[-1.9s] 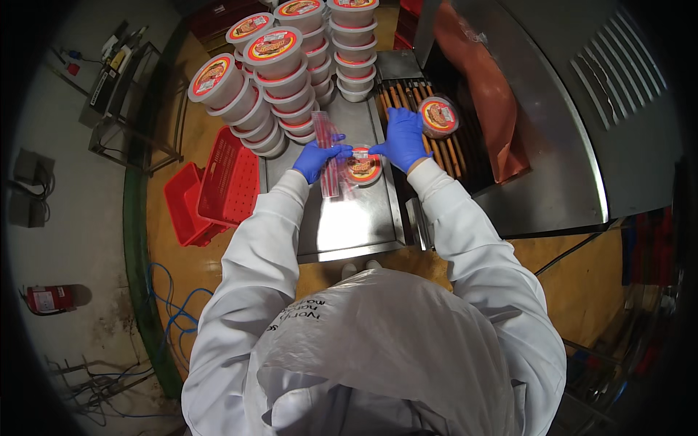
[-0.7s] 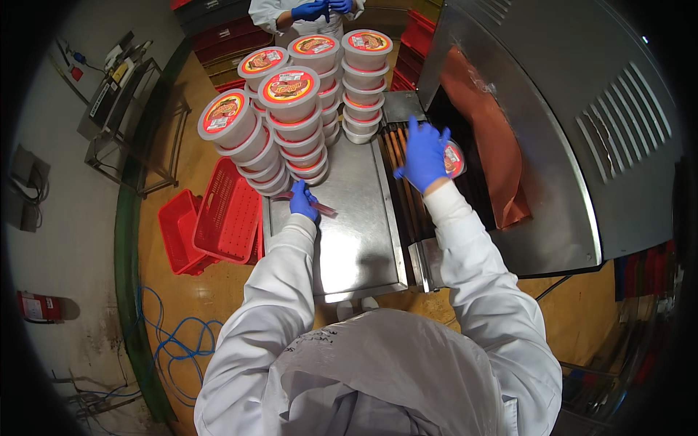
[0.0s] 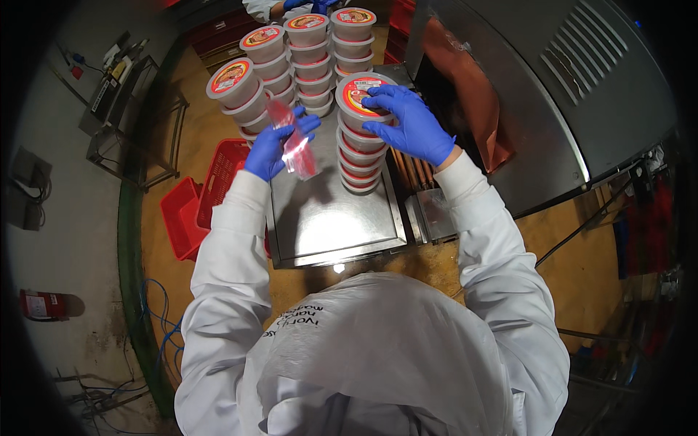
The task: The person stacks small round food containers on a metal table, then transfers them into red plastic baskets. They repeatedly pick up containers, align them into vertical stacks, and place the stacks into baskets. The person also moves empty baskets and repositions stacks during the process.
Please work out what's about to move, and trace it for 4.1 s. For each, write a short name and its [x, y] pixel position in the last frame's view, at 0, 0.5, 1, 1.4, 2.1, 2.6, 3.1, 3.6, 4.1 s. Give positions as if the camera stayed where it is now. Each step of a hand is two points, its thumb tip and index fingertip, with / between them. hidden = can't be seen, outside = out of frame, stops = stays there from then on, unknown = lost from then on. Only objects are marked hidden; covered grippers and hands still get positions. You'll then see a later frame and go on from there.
bunch of clear red-printed seal bands: [292, 140] [306, 113] [298, 99] [323, 107] [325, 121] [323, 86] [338, 124] [339, 106] [326, 126]
round tub with red label: [365, 99] [365, 98] [363, 89] [398, 92] hidden hidden hidden hidden hidden
round tub with red label: [361, 132] [366, 125] [366, 125] [366, 125] [366, 125] [365, 122] [460, 129] [460, 129] hidden
round tub with red label: [360, 150] [365, 145] [365, 145] [365, 145] [365, 145] [365, 145] [365, 145] [365, 145] [407, 117]
left hand: [293, 126]/[304, 111] [334, 91]/[340, 86] [302, 66]/[324, 70] [336, 96]/[341, 89] [343, 104]/[352, 104] [329, 88]/[336, 96] [354, 112]/[357, 107] [346, 112]/[346, 107] [338, 119]/[344, 114]
right hand: [371, 124]/[368, 100] [398, 95]/[397, 89] [383, 94]/[387, 82] [405, 94]/[413, 82] [404, 85]/[392, 88] [360, 121]/[360, 100] [358, 107]/[363, 97] [374, 114]/[377, 112] [390, 121]/[401, 97]

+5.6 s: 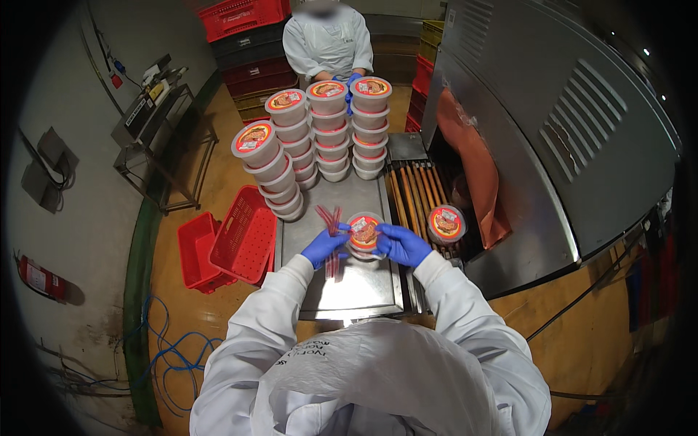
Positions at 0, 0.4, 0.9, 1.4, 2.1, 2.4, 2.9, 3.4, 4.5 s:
bunch of clear red-printed seal bands: [332, 240] [359, 206] [339, 227] [333, 223] [288, 260] [276, 217] [298, 212] [327, 160] [331, 175]
round tub with red label: [365, 232] [431, 155] [431, 155] [431, 155] [431, 155] [431, 155] [431, 155] hidden hidden
round tub with red label: [365, 255] [365, 255] [365, 255] [366, 238] [426, 189] [426, 189] [426, 189] hidden hidden
round tub with red label: [255, 143] [255, 143] [255, 143] [255, 143] [255, 143] [255, 139] [356, 165] [367, 170] [367, 170]
round tub with red label: [268, 168] [268, 168] [268, 168] [268, 168] [268, 168] [264, 166] [355, 198] [372, 193] [372, 193]
round tub with red label: [277, 184] [277, 184] [277, 184] [277, 184] [277, 184] [271, 181] [355, 215] [369, 215] [369, 215]
round tub with red label: [282, 197] [282, 197] [282, 197] [282, 197] [282, 197] [278, 194] [355, 229] [366, 230] [366, 230]
round tub with red label: [287, 208] [287, 208] [287, 208] [287, 208] [287, 208] [286, 205] [360, 241] [365, 243] [365, 243]
round tub with red label: [290, 217] [290, 217] [290, 217] [290, 217] [290, 217] [295, 215] [355, 249] [364, 253] [364, 253]
left hand: [348, 234]/[351, 231] [355, 212]/[356, 213] [349, 218]/[353, 213] [348, 229]/[347, 219] [282, 234]/[287, 237] [283, 211]/[285, 210] [300, 203]/[314, 196] [342, 148]/[352, 143] [349, 159]/[355, 152]
right hand: [386, 226]/[378, 228] [378, 216]/[380, 213] [370, 212]/[381, 194] [382, 235]/[384, 224] [396, 203]/[399, 164] [269, 164]/[247, 142] [361, 200]/[346, 162] [376, 140]/[371, 141] [393, 161]/[411, 140]

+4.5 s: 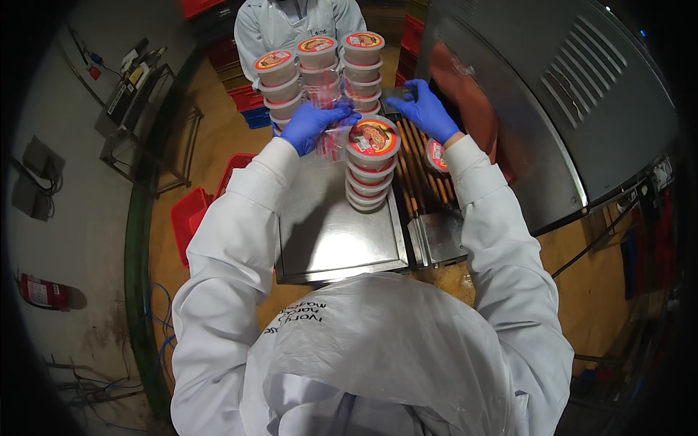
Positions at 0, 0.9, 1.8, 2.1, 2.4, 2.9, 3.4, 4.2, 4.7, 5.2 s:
bunch of clear red-printed seal bands: [327, 125] [317, 137] [336, 135] [320, 162] [338, 132] [325, 147] [324, 174] [328, 169] [329, 184] [328, 189]
round tub with red label: [372, 141] [369, 140] [445, 156] [445, 156] [445, 156] hidden hidden hidden hidden hidden
round tub with red label: [371, 165] [371, 165] [371, 165] [370, 157] [364, 159] [414, 128] [440, 120] hidden hidden hidden
round tub with red label: [369, 181] [369, 181] [369, 181] [369, 181] [369, 181] [369, 181] [366, 169] [412, 155] [458, 162] [458, 162]
round tub with red label: [368, 194] [368, 194] [368, 194] [368, 194] [368, 194] [368, 194] [368, 194] [368, 194] [370, 182] [374, 175]
left hand: [346, 108]/[351, 101] [338, 134]/[339, 124] [351, 132]/[354, 128] [337, 162]/[341, 153] [348, 135]/[345, 130] [331, 144]/[343, 140] [339, 173]/[346, 166] [339, 169]/[344, 163] [346, 183]/[347, 173] [327, 171]/[339, 169]
right hand: [390, 110]/[407, 90] [403, 134]/[401, 130] [383, 138]/[405, 110] [398, 160]/[386, 152] [376, 137]/[377, 134] [413, 136]/[418, 121] [396, 172]/[387, 165] [409, 170]/[414, 155] [386, 185]/[387, 175] [382, 191]/[381, 181]

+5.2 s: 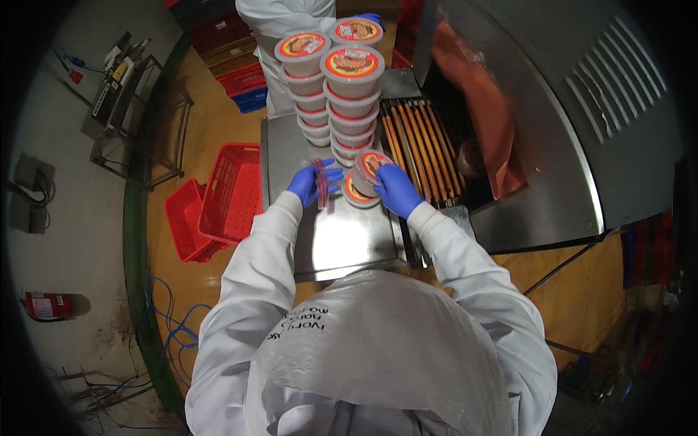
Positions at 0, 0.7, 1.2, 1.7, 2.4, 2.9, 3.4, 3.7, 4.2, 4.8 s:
bunch of clear red-printed seal bands: [321, 183] [331, 191] [344, 163] [337, 171] [338, 166] [290, 102] [332, 70] [306, 76] [343, 104] hidden
round tub with red label: [371, 171] [459, 138] hidden hidden hidden hidden hidden hidden hidden hidden
round tub with red label: [352, 70] [352, 70] [352, 70] [352, 70] [351, 62] [354, 108] [354, 108] [360, 105] hidden hidden
round tub with red label: [352, 104] [352, 104] [352, 104] [352, 104] [349, 99] [354, 144] [354, 144] [354, 144] [354, 144] [353, 127]
left hand: [319, 163]/[332, 161] [346, 193]/[348, 184] [352, 166]/[347, 161] [339, 169]/[340, 169] [342, 159]/[341, 155] [295, 90]/[309, 83] [337, 70]/[342, 65] [310, 57]/[328, 63] [338, 84]/[346, 80] [330, 90]/[333, 90]
right hand: [379, 186]/[378, 175] [392, 189]/[384, 182] [375, 169]/[374, 167] [365, 184]/[369, 183] [348, 95]/[342, 62] [325, 80]/[327, 71] [379, 78]/[382, 77] [377, 107]/[381, 89] [365, 78]/[364, 73] [364, 119]/[365, 99]

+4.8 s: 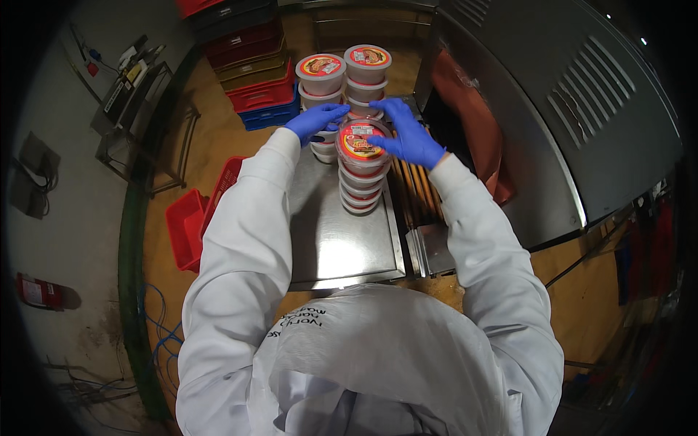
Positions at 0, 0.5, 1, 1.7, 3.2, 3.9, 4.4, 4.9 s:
round tub with red label: [363, 144] [426, 141] [275, 154] hidden hidden hidden hidden hidden
red plastic crate: [185, 229] [185, 229] [185, 229] [185, 229] [180, 179] [274, 125] [286, 123] [286, 123]
perforated red plastic basket: [226, 185] [226, 185] [226, 185] [234, 201] [250, 204] stops
red plastic crate of tubs: [202, 7] [202, 7] [202, 7] [202, 7] [202, 7] [194, 7] [190, 8] [180, 18]
left hand: [344, 111]/[346, 112] [204, 306]/[210, 306] [185, 326]/[188, 330] [150, 323]/[151, 327] [139, 230]/[135, 227] [187, 82]/[191, 84] [217, 40]/[221, 38] [210, 52]/[212, 52]
right hand: [373, 138]/[375, 121] [433, 140]/[444, 119] [248, 176]/[254, 154] [210, 226]/[215, 232] [202, 170]/[204, 172] [259, 148]/[268, 146] [238, 151]/[239, 151] [207, 235]/[210, 236]

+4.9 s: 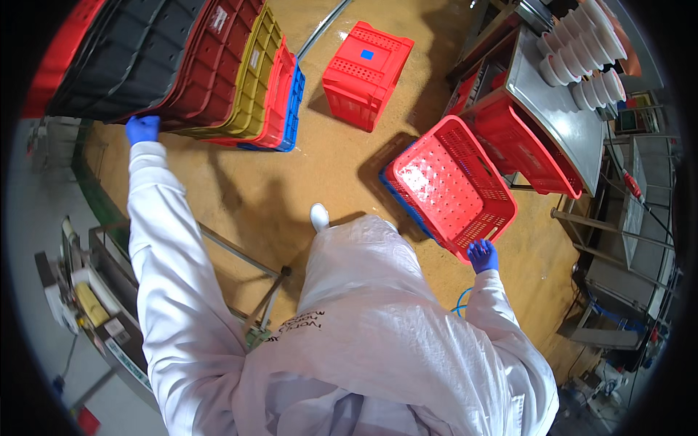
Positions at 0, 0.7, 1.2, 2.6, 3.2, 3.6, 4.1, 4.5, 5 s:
stack of multicolored crates: [196, 74] [275, 213] [423, 308] stops
red plastic crate of tubs: hidden [50, 246] hidden [578, 255] [491, 183] [478, 180] stops
short stack of round tubs: hidden hidden hidden [464, 178] [464, 178] [464, 178] [499, 201] [493, 197] [529, 208]
left hand: [146, 112]/[147, 109] [325, 214]/[310, 212] unknown
right hand: [487, 240]/[481, 238] [545, 208]/[543, 196] unknown

